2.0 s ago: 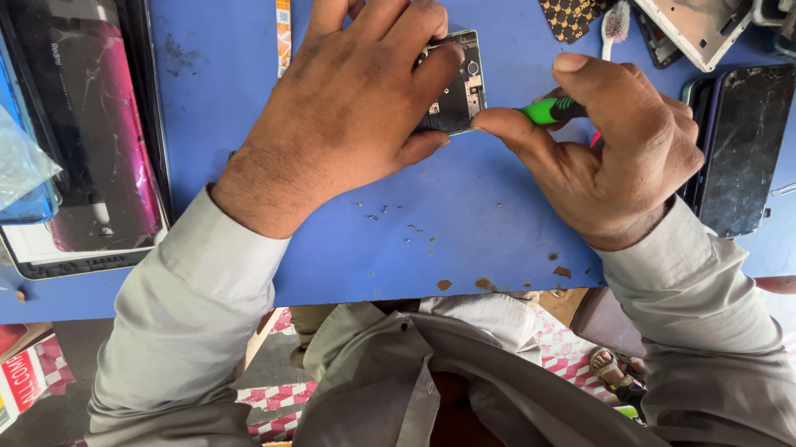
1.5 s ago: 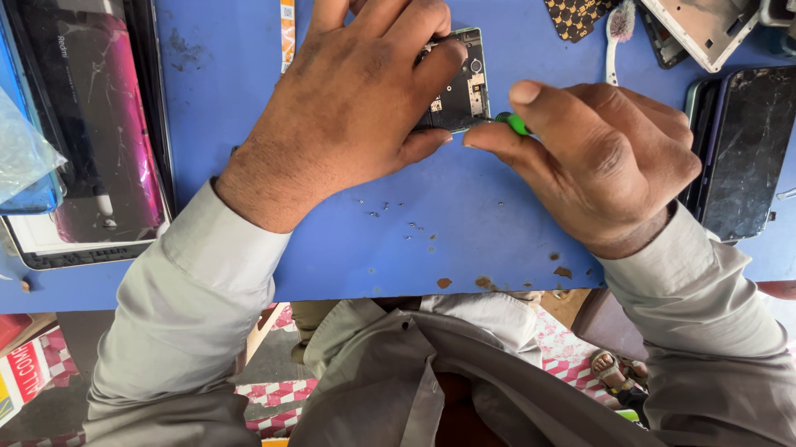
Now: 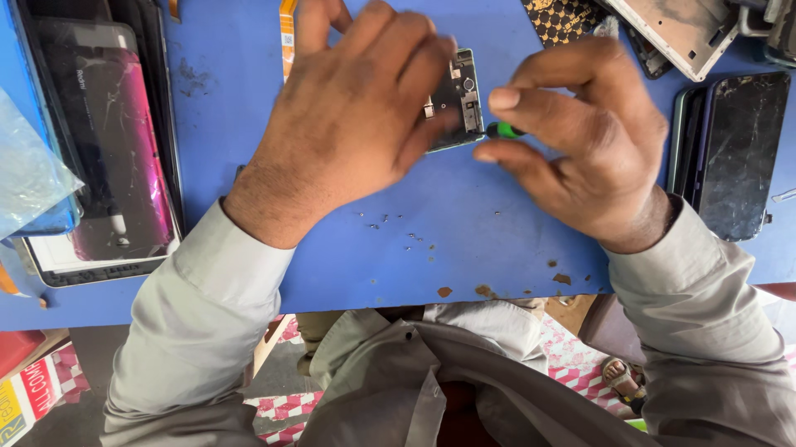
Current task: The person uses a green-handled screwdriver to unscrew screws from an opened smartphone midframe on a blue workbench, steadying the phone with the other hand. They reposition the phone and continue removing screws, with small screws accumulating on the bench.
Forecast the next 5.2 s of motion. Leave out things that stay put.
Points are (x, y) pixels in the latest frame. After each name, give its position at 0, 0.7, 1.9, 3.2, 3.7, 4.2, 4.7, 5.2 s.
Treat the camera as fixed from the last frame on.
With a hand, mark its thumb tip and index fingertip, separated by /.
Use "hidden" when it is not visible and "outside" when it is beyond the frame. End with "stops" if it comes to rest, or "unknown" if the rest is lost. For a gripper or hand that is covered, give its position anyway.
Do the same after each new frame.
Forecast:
green-handled screwdriver: (505, 129) (528, 104) stops
left hand: (440, 122)/(440, 52) (418, 72)/(408, 19) (437, 153)/(440, 84) (448, 139)/(431, 81) (438, 81)/(409, 82) (447, 150)/(433, 89) (440, 151)/(436, 89) (430, 146)/(435, 78)
right hand: (477, 150)/(506, 91) (509, 122)/(544, 56) (494, 115)/(515, 65) (524, 102)/(548, 55) (496, 131)/(527, 69) (501, 130)/(529, 68) (505, 132)/(532, 70) (525, 118)/(549, 40)

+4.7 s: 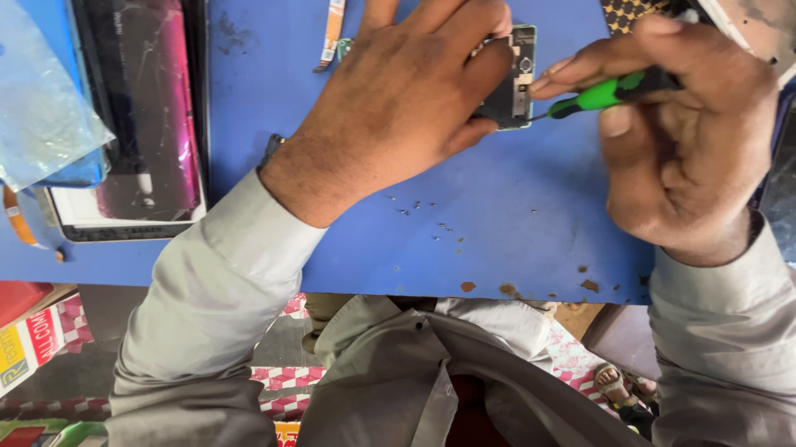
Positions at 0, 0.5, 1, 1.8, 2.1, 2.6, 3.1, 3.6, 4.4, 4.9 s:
green-handled screwdriver: (602, 94) (598, 91) (622, 78) (649, 74) (714, 67) (570, 130) (555, 124) (629, 99) (640, 85) (612, 96)
opened smartphone midframe: (500, 94) (500, 92) (501, 92) (502, 94) (505, 94) (517, 96) (516, 93) (518, 90) (503, 92) (504, 94)
left hand: (483, 139)/(492, 72) (473, 133)/(493, 59) (479, 136)/(504, 47) (480, 137)/(501, 57) (484, 133)/(500, 66) (494, 124)/(501, 75) (490, 126)/(489, 80) (487, 131)/(487, 87) (478, 140)/(510, 49) (481, 140)/(500, 60)
right hand: (564, 125)/(618, 57) (586, 112)/(642, 25) (612, 81)/outside (649, 80)/outside (669, 71)/outside (537, 141)/(572, 105) (548, 127)/(567, 105) (591, 101)/(604, 84) (616, 107)/(652, 47) (582, 109)/(622, 63)

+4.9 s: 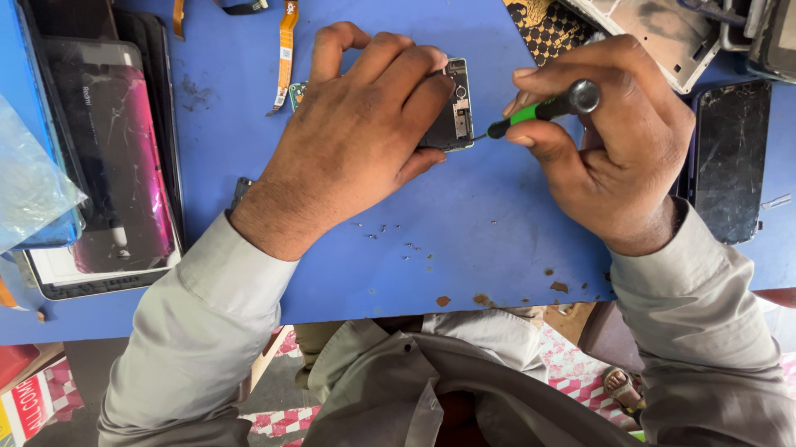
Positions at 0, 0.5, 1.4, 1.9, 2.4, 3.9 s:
green-handled screwdriver: (532, 114) (547, 111) (553, 106) (514, 109) (527, 102) (511, 143)
opened smartphone midframe: (446, 120) (446, 120) (450, 117) (452, 115) (433, 106) (443, 108)
left hand: (435, 162)/(437, 91) (434, 163)/(443, 88) (439, 154)/(440, 96) (442, 155)/(442, 94) (433, 158)/(429, 38) (429, 161)/(441, 56)
right hand: (509, 127)/(536, 85) (510, 124)/(545, 81) (533, 120)/(556, 69) (482, 147)/(498, 90) (485, 140)/(507, 85) (491, 148)/(486, 133)

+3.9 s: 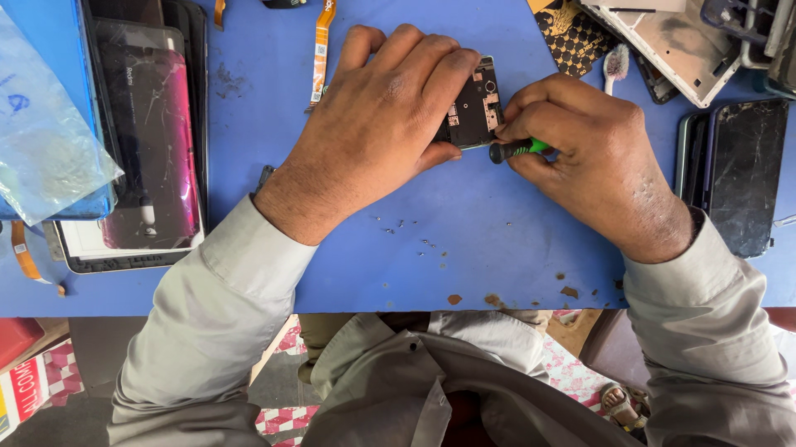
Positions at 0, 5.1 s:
opened smartphone midframe: (468, 109) (451, 128)
left hand: (449, 161)/(470, 58) (469, 172)/(458, 114)
right hand: (511, 151)/(508, 135) (483, 159)/(505, 132)

